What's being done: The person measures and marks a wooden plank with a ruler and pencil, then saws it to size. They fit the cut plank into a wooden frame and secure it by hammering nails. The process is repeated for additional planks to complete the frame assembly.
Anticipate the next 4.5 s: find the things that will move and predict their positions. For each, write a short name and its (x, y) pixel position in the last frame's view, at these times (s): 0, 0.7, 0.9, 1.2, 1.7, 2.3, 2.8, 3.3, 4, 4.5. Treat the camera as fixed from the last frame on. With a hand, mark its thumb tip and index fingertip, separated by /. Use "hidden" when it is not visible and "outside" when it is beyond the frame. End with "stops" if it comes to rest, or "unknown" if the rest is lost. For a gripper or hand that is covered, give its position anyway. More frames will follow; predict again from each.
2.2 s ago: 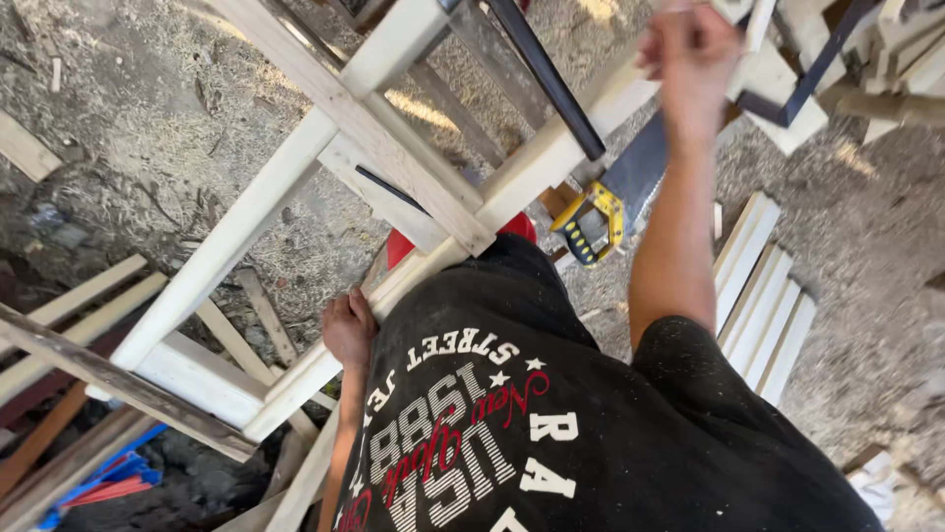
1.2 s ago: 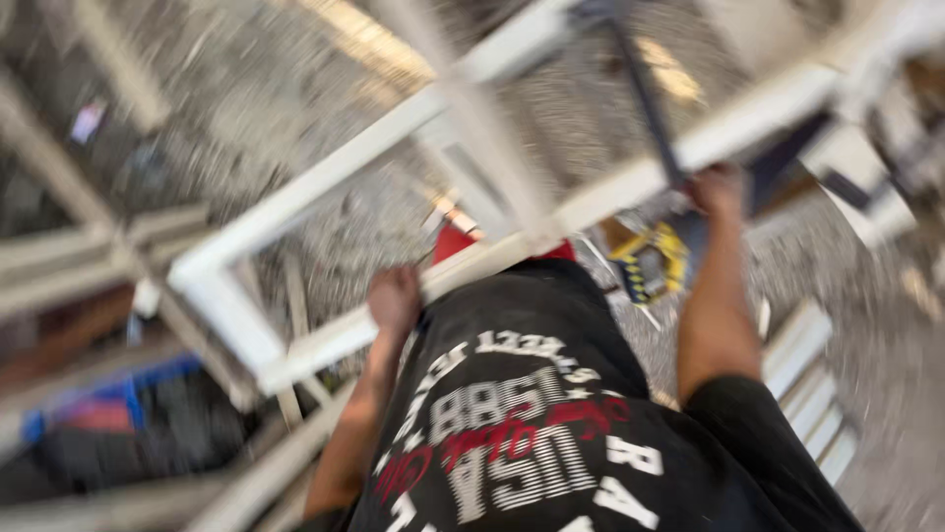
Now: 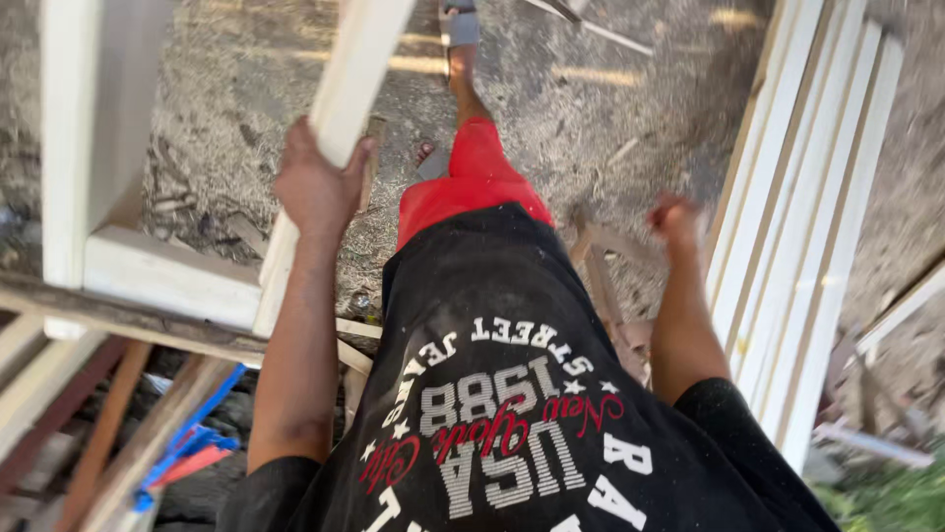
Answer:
thin pale wooden strip: (591, 27) (591, 27) (591, 27) (591, 27) (591, 27) (609, 79) (410, 147) (178, 248) (181, 214) (192, 219)
left hand: (367, 145)/(301, 119) (322, 139)/(261, 127) (426, 137)/(422, 129) (520, 107)/(502, 114) (500, 2)/(505, 11) (614, 99)/(608, 94) (418, 171)/(407, 153) (173, 238)/(154, 234) (189, 185)/(171, 177) (203, 181)/(173, 176)
right hand: (660, 185)/(653, 187) (588, 223)/(588, 233) (567, 197)/(580, 200) (547, 199)/(574, 193) (602, 142)/(626, 137) (567, 187)/(585, 186) (568, 238)/(568, 250) (544, 160)/(546, 164) (448, 106)/(451, 95) outside

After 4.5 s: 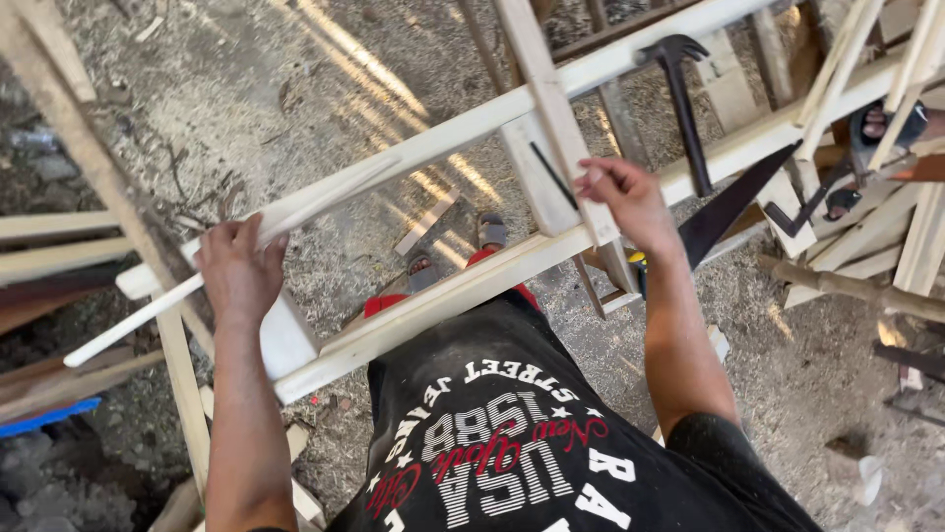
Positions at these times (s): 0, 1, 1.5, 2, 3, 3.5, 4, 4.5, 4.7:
thin pale wooden strip: (236, 259) (241, 208) (241, 208) (241, 208) (241, 208) (286, 221) (262, 257) (247, 260) (249, 258)
metal try square ruler with black handle: (815, 199) (815, 199) hidden hidden (435, 203) (384, 224) (382, 242) (382, 256) (381, 254)
black pencil: (554, 174) (554, 174) (554, 174) (554, 174) (554, 174) (554, 174) (480, 184) (419, 192) (419, 188)
left hand: (280, 238)/(259, 219) (363, 234)/(355, 225) (359, 242)/(354, 239) (477, 197)/(483, 170) (355, 154)/(347, 150) (365, 155)/(356, 149) (373, 172)/(370, 165) (378, 179)/(381, 172) (381, 181)/(384, 175)
right hand: (595, 173)/(586, 164) (839, 211)/(806, 229) unknown

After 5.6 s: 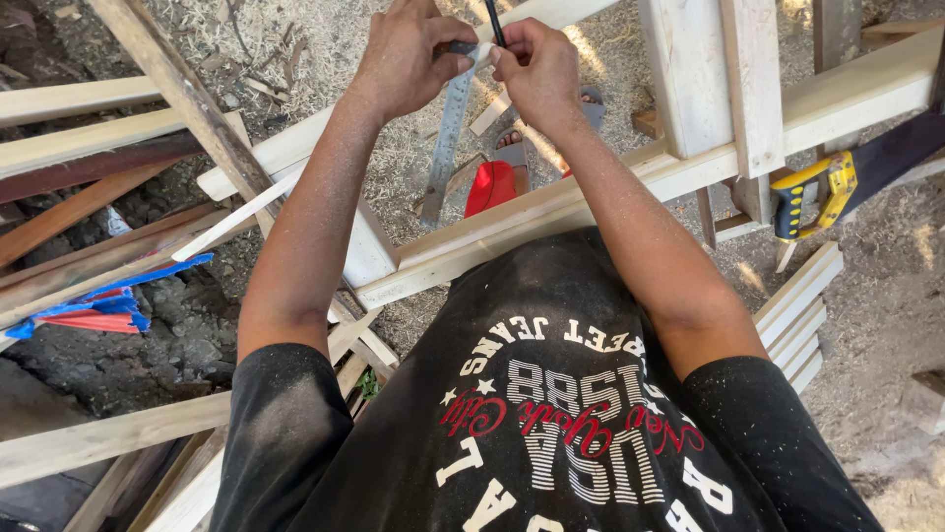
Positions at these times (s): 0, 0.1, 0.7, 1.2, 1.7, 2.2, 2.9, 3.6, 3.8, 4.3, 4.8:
thin pale wooden strip: (328, 157) (329, 155) (327, 158) (327, 155) (324, 162) (317, 164) (305, 165) (293, 165) (306, 175) stops
metal try square ruler with black handle: (449, 136) (450, 138) (452, 136) (451, 132) (450, 131) (454, 129) (402, 150) (441, 131) (442, 127) (443, 137) (444, 135)
black pencil: (498, 33) (500, 33) (496, 35) (497, 34) (520, 74) (528, 72) (498, 96) (537, 100) (519, 123) (489, 75) (491, 83)
left hand: (468, 66)/(465, 43) (469, 65)/(467, 43) (475, 66)/(474, 41) (476, 66)/(472, 42) (471, 62)/(470, 39) (468, 55)/(472, 31) (411, 73)/(402, 51) (451, 55)/(455, 36) (449, 57)/(450, 36) (456, 63)/(455, 38) (459, 60)/(458, 37)
right hand: (497, 52)/(500, 47) (497, 52)/(500, 47) (496, 51)/(499, 47) (500, 46)/(504, 44) (535, 71)/(536, 55) (506, 130)/(509, 98) (462, 147)/(464, 102) (519, 139)/(517, 109) (518, 123)/(520, 100) (507, 56)/(505, 52) (510, 55)/(506, 57)

